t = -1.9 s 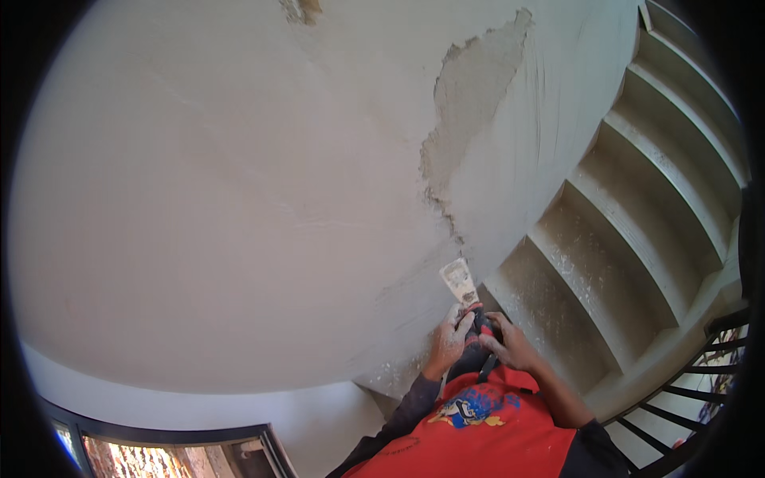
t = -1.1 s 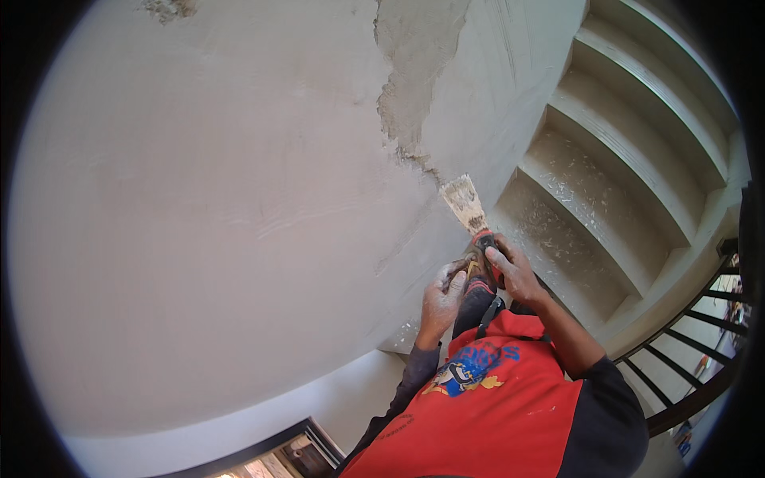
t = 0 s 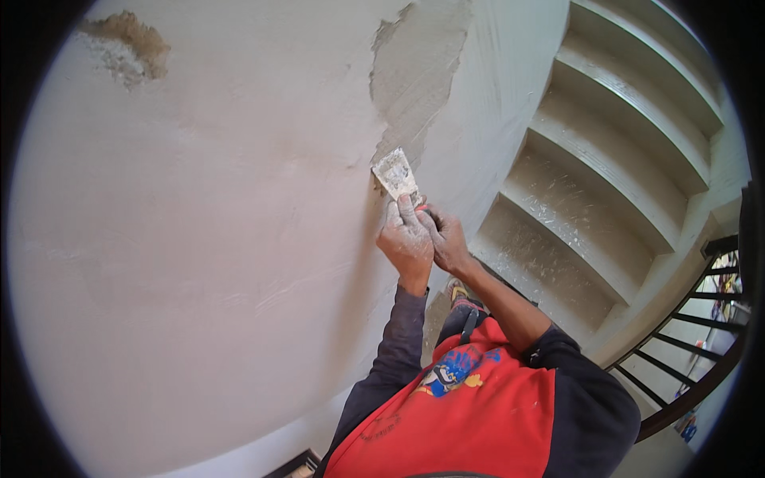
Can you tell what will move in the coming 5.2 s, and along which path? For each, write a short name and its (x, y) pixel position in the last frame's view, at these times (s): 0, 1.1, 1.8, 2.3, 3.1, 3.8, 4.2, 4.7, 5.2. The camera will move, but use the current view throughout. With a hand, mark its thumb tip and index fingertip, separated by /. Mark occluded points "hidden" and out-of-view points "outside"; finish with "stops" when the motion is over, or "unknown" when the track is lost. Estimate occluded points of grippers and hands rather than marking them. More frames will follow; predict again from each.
putty knife with black and red handle: (416, 203) (442, 225) (432, 232) (431, 266) (489, 219) (459, 141) (487, 88) (487, 102) (485, 117)
left hand: (405, 196)/(415, 202) (425, 210)/(434, 206) (432, 265)/(438, 261) (439, 257)/(447, 241) (439, 265)/(442, 255) stops
right hand: (419, 215)/(414, 217) (456, 250)/(451, 223) (406, 311)/(414, 240) (405, 312)/(418, 267) (522, 232)/(530, 229) (479, 137)/(483, 144) (480, 63)/(487, 71) (478, 77)/(480, 86) (479, 103)/(489, 108)

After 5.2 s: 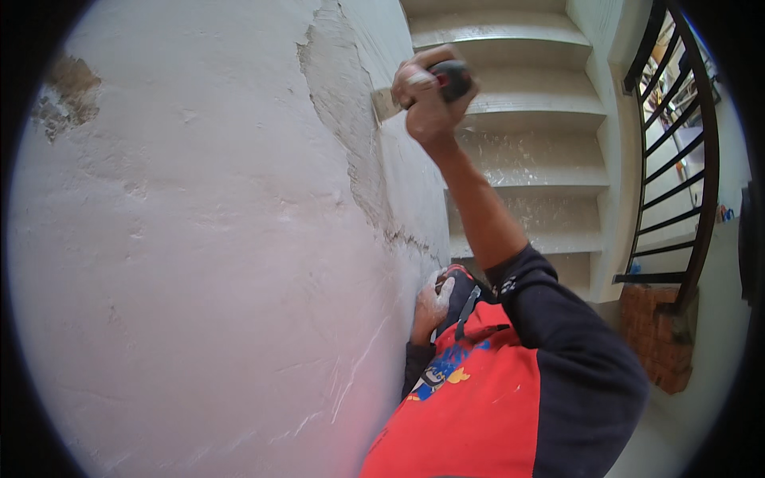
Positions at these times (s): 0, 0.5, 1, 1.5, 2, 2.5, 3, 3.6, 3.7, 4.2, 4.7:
putty knife with black and red handle: (418, 91) (443, 113) (425, 107) (432, 108) (466, 121) (478, 92) (411, 43) (407, 64) (424, 57) (440, 95) (405, 102)
left hand: (452, 280)/(445, 271) (450, 281)/(443, 273) (449, 280)/(444, 272) (446, 282)/(440, 273) (448, 282)/(442, 274) (453, 289)/(446, 280) (448, 289)/(442, 281) (453, 297)/(447, 289) (449, 291)/(442, 284) stops
right hand: (406, 81)/(417, 81) (467, 94)/(473, 103) (421, 84)/(430, 87) (429, 78)/(441, 73) (488, 100)/(513, 100) (548, 88)/(521, 98) (393, 25)/(393, 25) (399, 45)/(404, 49) (427, 30)/(435, 35) (414, 75)/(420, 86) (389, 97)/(396, 105)

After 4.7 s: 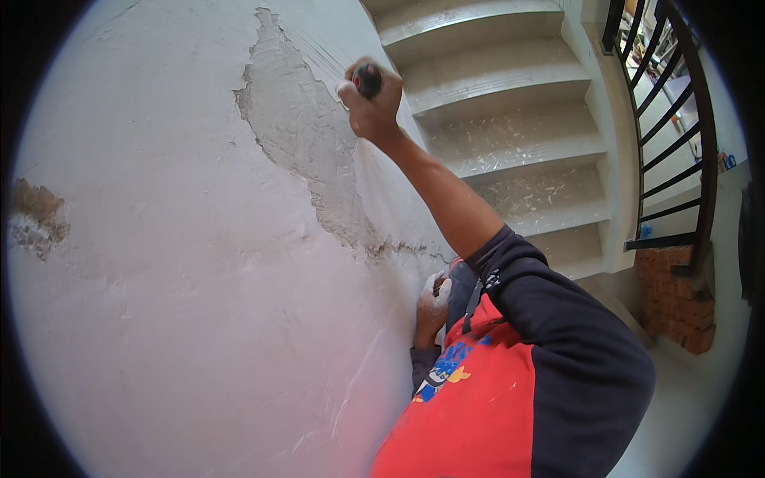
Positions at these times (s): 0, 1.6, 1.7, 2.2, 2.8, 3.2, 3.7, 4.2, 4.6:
putty knife with black and red handle: (362, 84) (382, 63) (370, 74) (378, 127) (368, 69) (372, 82) (370, 80) (370, 79) (419, 127)
right hand: (345, 82)/(353, 88) (358, 42)/(370, 57) (354, 56)/(366, 66) (361, 114)/(369, 115) (354, 40)/(366, 47) (364, 56)/(373, 64) (355, 53)/(365, 56) (350, 70)/(365, 69) (406, 115)/(414, 117)

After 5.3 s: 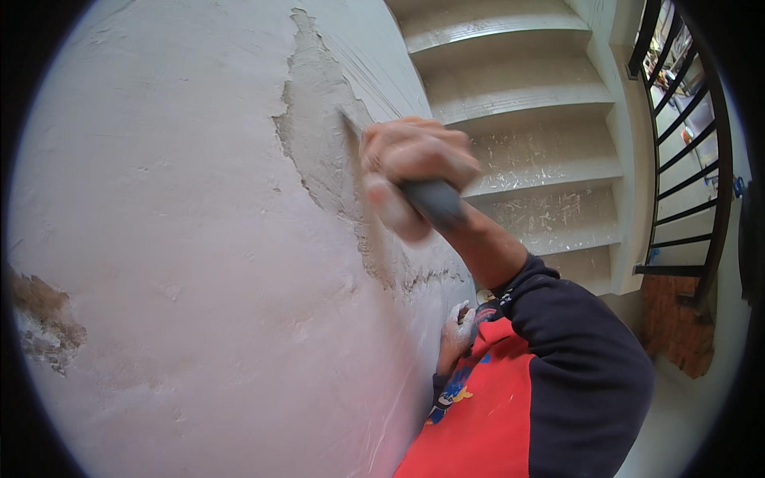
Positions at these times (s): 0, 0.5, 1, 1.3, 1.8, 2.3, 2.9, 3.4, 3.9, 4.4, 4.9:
putty knife with black and red handle: (394, 167) (443, 119) (432, 115) (430, 114) (425, 94) (442, 102) (451, 109) (413, 180) (449, 162) (452, 149) (457, 186)
right hand: (372, 154)/(387, 155) (444, 115)/(456, 116) (431, 109)/(438, 110) (420, 94)/(426, 104) (413, 80)/(421, 88) (428, 83)/(439, 91) (451, 86)/(459, 92) (394, 174)/(403, 177) (446, 140)/(452, 144) (443, 135)/(457, 129) (422, 164)/(443, 161)

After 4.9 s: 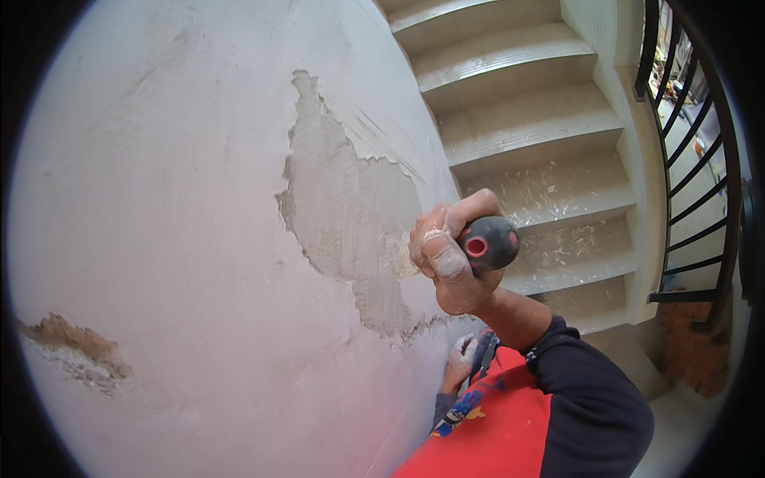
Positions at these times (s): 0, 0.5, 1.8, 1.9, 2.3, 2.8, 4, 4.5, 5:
putty knife with black and red handle: (445, 249) (445, 228) (450, 241) (455, 240) (439, 226) (473, 191) (442, 238) (476, 242) (445, 243)
right hand: (413, 230)/(433, 226) (434, 193)/(448, 200) (444, 219)/(462, 215) (448, 218)/(466, 213) (417, 207)/(431, 206) (444, 186)/(457, 181) (426, 227)/(437, 233) (447, 202)/(467, 194) (431, 223)/(446, 221)

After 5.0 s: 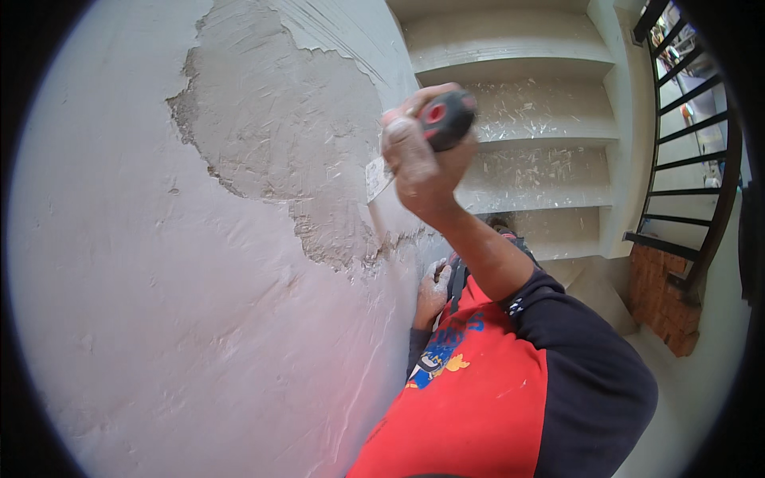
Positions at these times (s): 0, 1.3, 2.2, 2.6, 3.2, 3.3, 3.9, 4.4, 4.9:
putty knife with black and red handle: (412, 143) (439, 209) (432, 132) (439, 127) (440, 107) (469, 106) (447, 101) (435, 136) (459, 112)
right hand: (394, 115)/(416, 115) (408, 196)/(429, 181) (417, 116)/(437, 109) (411, 108)/(426, 104) (423, 91)/(439, 96) (420, 97)/(434, 98) (432, 52)/(447, 54) (423, 108)/(437, 105) (444, 106)/(455, 102)

